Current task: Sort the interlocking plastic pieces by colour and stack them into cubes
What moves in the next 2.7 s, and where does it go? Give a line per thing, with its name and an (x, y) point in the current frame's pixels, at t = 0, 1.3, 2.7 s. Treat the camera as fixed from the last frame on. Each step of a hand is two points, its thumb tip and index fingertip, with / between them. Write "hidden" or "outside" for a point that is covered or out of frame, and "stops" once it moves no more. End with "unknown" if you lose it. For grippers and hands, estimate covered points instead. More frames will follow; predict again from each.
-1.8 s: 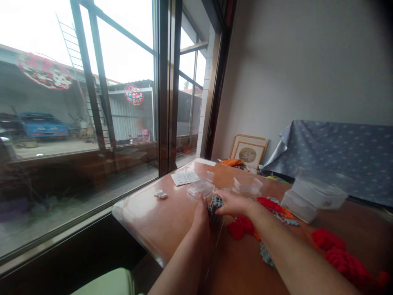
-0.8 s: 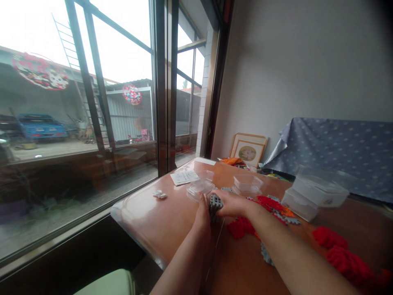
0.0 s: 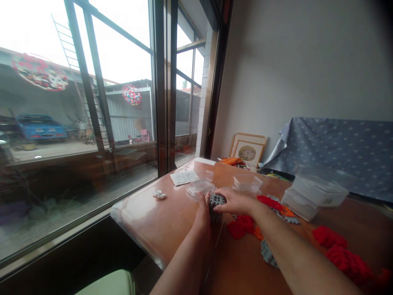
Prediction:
right hand: (217, 211)/(212, 198) (278, 269)/(262, 229) (277, 265)/(267, 246)

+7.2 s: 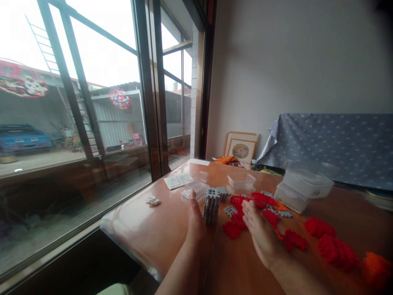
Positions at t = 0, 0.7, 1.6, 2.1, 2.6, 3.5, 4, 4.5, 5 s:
orange interlocking piece: (274, 235) (274, 235) (274, 235) (277, 234) (271, 229) (270, 228) (273, 226) (269, 220) (277, 245)
left hand: (190, 200)/(193, 191) (205, 205)/(204, 191) (243, 229)/(241, 219) (288, 246)/(287, 240) (279, 236)/(274, 225) (275, 240)/(266, 219) (275, 232)/(273, 233) (268, 215)/(266, 215) (255, 223)/(259, 222)
right hand: (254, 205)/(243, 199) (281, 230)/(267, 231) unknown

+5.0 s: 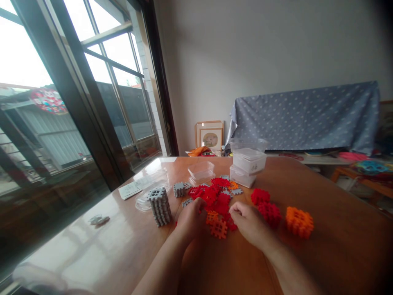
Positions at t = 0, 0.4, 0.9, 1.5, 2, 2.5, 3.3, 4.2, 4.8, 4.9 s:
orange interlocking piece: (219, 229) (219, 229) (220, 226) (224, 217) (221, 209) (250, 192) (302, 209) (302, 213) stops
orange interlocking piece: (212, 218) (211, 218) (210, 217) (212, 216) (212, 219) (213, 215) (219, 212) (227, 212) (237, 229) (238, 230)
left hand: (203, 213)/(207, 211) (206, 226)/(215, 217) (208, 223)/(214, 218) (210, 215)/(214, 211) (216, 206)/(213, 209) (215, 221)/(215, 215) (218, 220)/(219, 216) (220, 207)/(225, 213) (229, 213)/(239, 225) (230, 213)/(240, 226)
right hand: (233, 212)/(233, 219) (232, 223)/(226, 220) (221, 234)/(218, 222) (227, 225)/(221, 205) (223, 218)/(221, 199) (252, 201)/(253, 186) (305, 216)/(303, 204) (303, 206)/(303, 192) (246, 242)/(238, 214) (247, 241)/(239, 215)

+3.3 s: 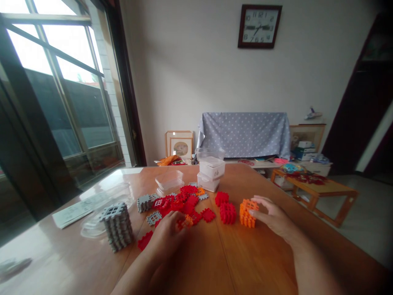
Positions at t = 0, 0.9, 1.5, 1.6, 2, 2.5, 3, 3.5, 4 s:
orange interlocking piece: (186, 220) (192, 219) (201, 233) (202, 233) (208, 224) (251, 202) (249, 206) stops
left hand: (185, 229)/(186, 224) (186, 215)/(191, 220) (194, 219)/(203, 229) (195, 219)/(204, 230) (194, 218)/(202, 231) (192, 217)/(196, 226) (192, 218)/(196, 227) (177, 207)/(181, 214) (156, 205)/(160, 205)
right hand: (251, 210)/(251, 201) (247, 202)/(248, 191) (209, 243)/(202, 219) (209, 243)/(202, 219) (215, 233)/(212, 214) (253, 206)/(255, 199) (251, 210)/(253, 203) (254, 199)/(253, 194) (186, 221)/(183, 213)

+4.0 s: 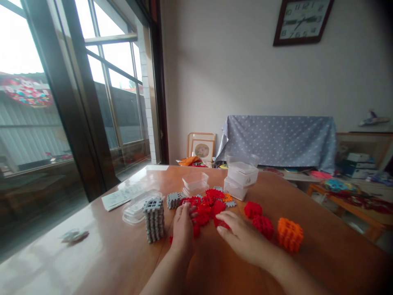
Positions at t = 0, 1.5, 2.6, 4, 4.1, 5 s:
orange interlocking piece: hidden hidden (193, 212) (197, 212) (198, 213) (214, 225)
orange interlocking piece: (228, 198) (228, 198) hidden (219, 201) (218, 202) (227, 230)

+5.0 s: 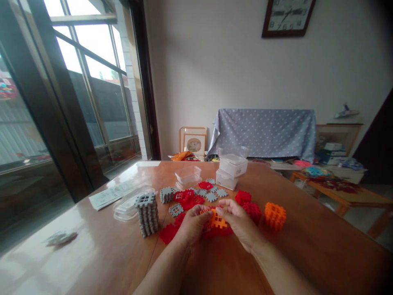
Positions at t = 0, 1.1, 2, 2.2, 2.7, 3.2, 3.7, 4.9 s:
orange interlocking piece: (206, 215) (208, 224) (219, 226) (226, 230) (228, 232) (229, 233) (231, 231) (238, 228)
orange interlocking piece: (219, 218) (213, 208) (272, 194) (282, 201) (281, 205) stops
left hand: (213, 211)/(208, 212) (213, 211)/(208, 211) (219, 219)/(217, 212) (225, 226)/(224, 216) (226, 230)/(226, 220) (227, 231)/(227, 219) (228, 232)/(228, 217) (231, 223)/(231, 228)
right hand: (219, 208)/(219, 204) (217, 216)/(219, 202) (273, 203)/(273, 193) (285, 209)/(285, 200) (283, 213)/(282, 201) (286, 210)/(284, 198) (246, 236)/(234, 221) (245, 242)/(238, 217)

